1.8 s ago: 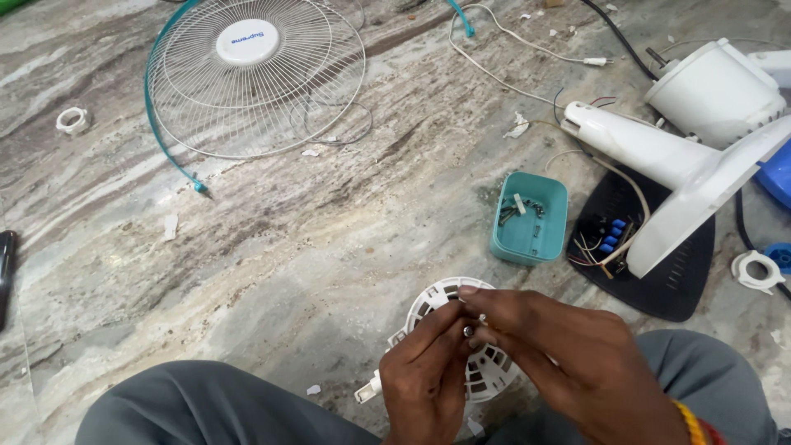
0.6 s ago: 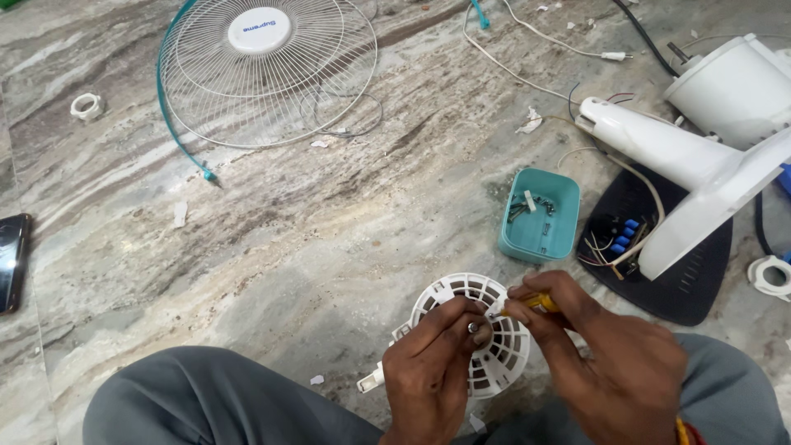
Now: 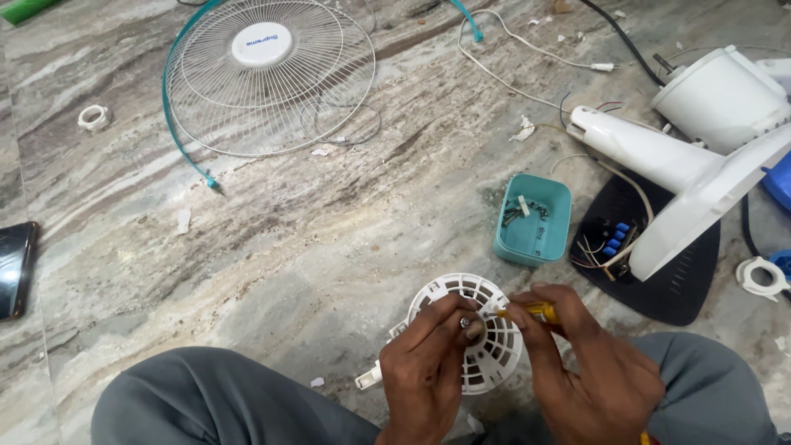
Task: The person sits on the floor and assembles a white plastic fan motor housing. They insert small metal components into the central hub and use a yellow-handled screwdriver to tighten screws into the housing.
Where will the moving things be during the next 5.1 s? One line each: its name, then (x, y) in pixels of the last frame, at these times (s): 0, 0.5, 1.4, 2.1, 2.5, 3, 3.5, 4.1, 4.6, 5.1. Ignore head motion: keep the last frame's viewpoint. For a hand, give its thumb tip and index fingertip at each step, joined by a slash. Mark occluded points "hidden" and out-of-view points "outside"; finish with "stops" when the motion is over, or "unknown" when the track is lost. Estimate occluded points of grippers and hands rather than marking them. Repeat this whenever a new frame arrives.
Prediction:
white plastic fan motor housing: (465, 333) (448, 286) (427, 249) (432, 244) stops
yellow-handled screwdriver: (529, 313) (530, 290) (495, 303) stops
left hand: (466, 327)/(470, 313) (448, 275)/(459, 266) (430, 241)/(430, 229) (430, 241)/(431, 231) (430, 240)/(432, 233) (435, 236)/(433, 226) (432, 243)/(435, 227) (439, 237)/(439, 223) (448, 238)/(444, 224) (441, 237)/(437, 222)
right hand: (517, 307)/(544, 281) (509, 272)/(524, 252) (549, 214)/(551, 210) (542, 231)/(540, 236) (547, 237)/(544, 241) (549, 236)/(557, 233) (482, 257)/(471, 251) (475, 265)/(470, 254) (469, 269)/(468, 255) (465, 261)/(463, 249)

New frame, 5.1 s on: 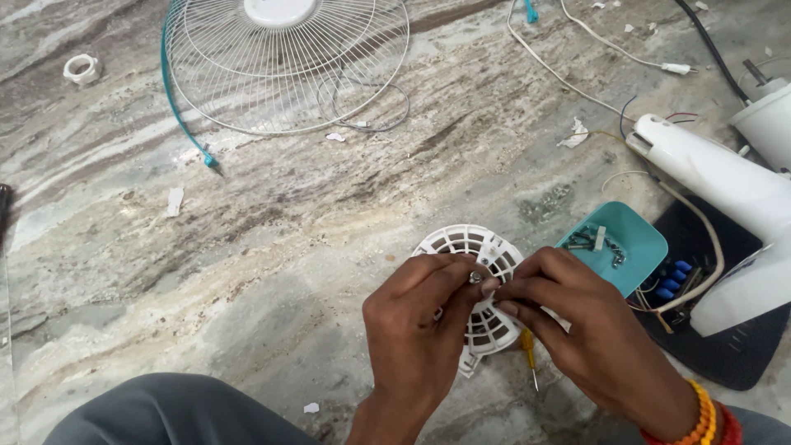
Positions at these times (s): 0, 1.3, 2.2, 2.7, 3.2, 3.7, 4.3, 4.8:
white plastic fan motor housing: (468, 292) (472, 296) (450, 286) (446, 284) (452, 288) (457, 299) stops
left hand: (480, 285)/(477, 267) (489, 284)/(482, 266) (502, 245)/(484, 245) (489, 242)/(481, 236) (495, 259)/(483, 250) (484, 288)/(471, 270) (487, 293)/(472, 275) (474, 297)/(471, 274)
right hand: (504, 313)/(501, 295) (510, 315)/(504, 287) (512, 286)/(509, 264) (516, 285)/(507, 255) (508, 297)/(508, 265) (505, 316)/(501, 288) (495, 323)/(492, 300) (497, 318)/(498, 302)

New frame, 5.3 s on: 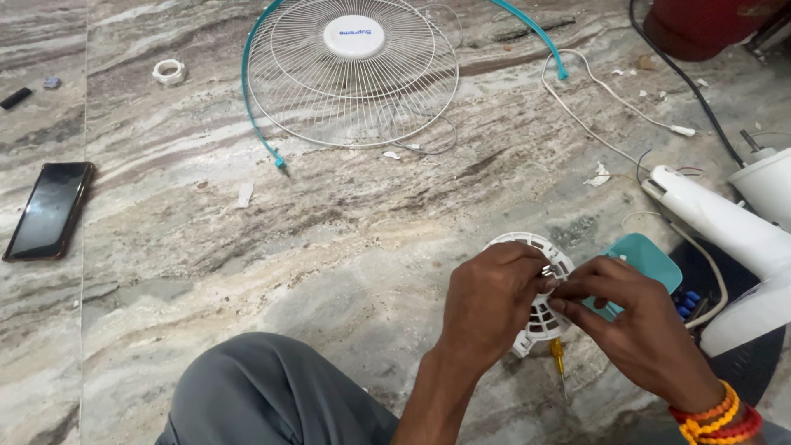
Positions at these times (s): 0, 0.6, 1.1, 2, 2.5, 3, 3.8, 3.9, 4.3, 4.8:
white plastic fan motor housing: (524, 289) (530, 298) (528, 299) (526, 294) (510, 313) (520, 312) (517, 322) (516, 321) (517, 315) (522, 318)
small metal screw: hidden hidden (555, 306) (592, 344) (583, 349) (571, 355) hidden hidden hidden hidden
left hand: (545, 281)/(544, 272) (551, 287)/(550, 274) (544, 301)/(541, 291) (499, 279)/(491, 242) (493, 275)/(487, 249) (481, 360)/(478, 264) (483, 328)/(479, 259) (481, 327)/(477, 255) (519, 355)/(457, 260) (534, 360)/(485, 262)
right hand: (556, 309)/(551, 289) (556, 302)/(560, 289) (561, 321)/(556, 307) (604, 359)/(597, 336) (533, 364)/(531, 322) (528, 331)/(531, 315) (521, 351)/(524, 324) (518, 349)/(523, 323) (525, 344)/(526, 314) (525, 341)/(530, 315)

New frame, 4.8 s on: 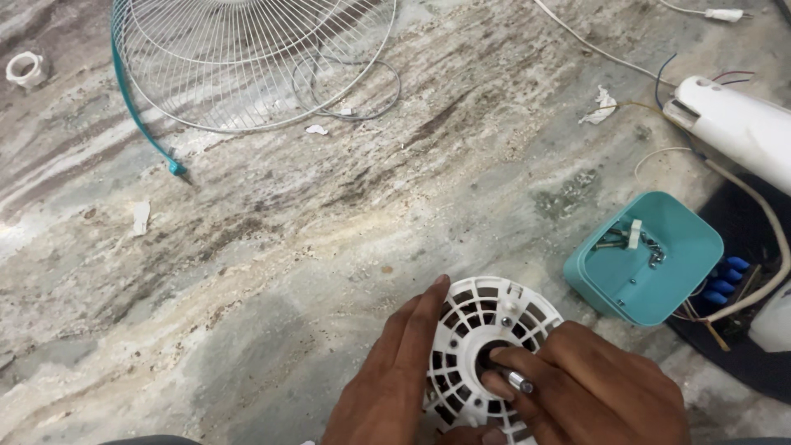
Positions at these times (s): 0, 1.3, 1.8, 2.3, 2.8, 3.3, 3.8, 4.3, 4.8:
white plastic fan motor housing: (493, 361) (497, 339) (510, 345) (506, 347) (507, 347) (513, 349) (522, 351) (520, 347) (519, 345)
left hand: (509, 429)/(441, 279) (465, 391)/(410, 340) (440, 374)/(421, 365) (442, 382)/(421, 369) (427, 374)/(423, 356) (434, 407)/(362, 362) (512, 373)/(548, 339) (525, 376)/(537, 336) (525, 365)/(549, 344)
right hand: (498, 394)/(504, 357) (513, 352)/(518, 324) (523, 366)/(532, 341) (526, 371)/(527, 344) (518, 372)/(524, 344) (525, 365)/(531, 341) (529, 367)/(540, 344) (528, 364)/(539, 330) (534, 371)/(536, 338)

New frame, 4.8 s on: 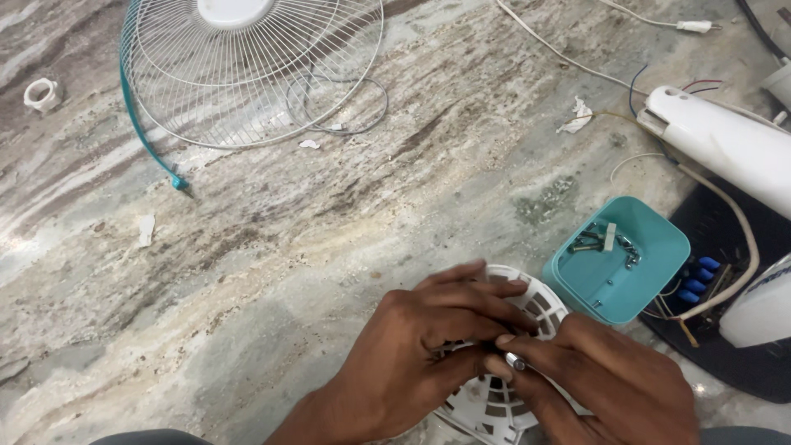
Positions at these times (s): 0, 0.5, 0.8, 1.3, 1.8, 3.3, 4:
white plastic fan motor housing: (497, 346) (491, 353) (485, 349) (483, 349) (484, 340) (478, 339) (473, 337)
left hand: (500, 364)/(522, 344) (506, 375)/(506, 361) (494, 373)/(494, 356) (494, 377)/(497, 355) (492, 369)/(490, 353) (487, 356)/(492, 337) (490, 350)/(495, 332)
right hand: (514, 372)/(515, 340) (570, 346)/(573, 317) (656, 293)/(637, 272) (593, 327)/(580, 306) (606, 309)/(608, 296) (512, 394)/(506, 367) (523, 399)/(508, 372)

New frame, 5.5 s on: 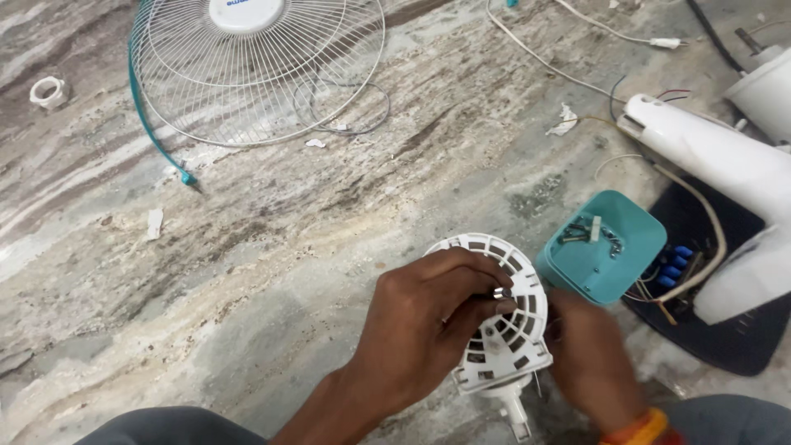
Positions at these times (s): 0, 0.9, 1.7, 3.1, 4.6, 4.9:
yellow-handled screwdriver: (538, 381) (591, 327) (575, 323) (537, 332) (521, 337) (515, 341)
right hand: (524, 331)/(530, 305) (612, 338)/(652, 280) (589, 346)/(619, 277) (565, 353)/(566, 270) (557, 334)/(560, 284) (556, 351)/(540, 326)

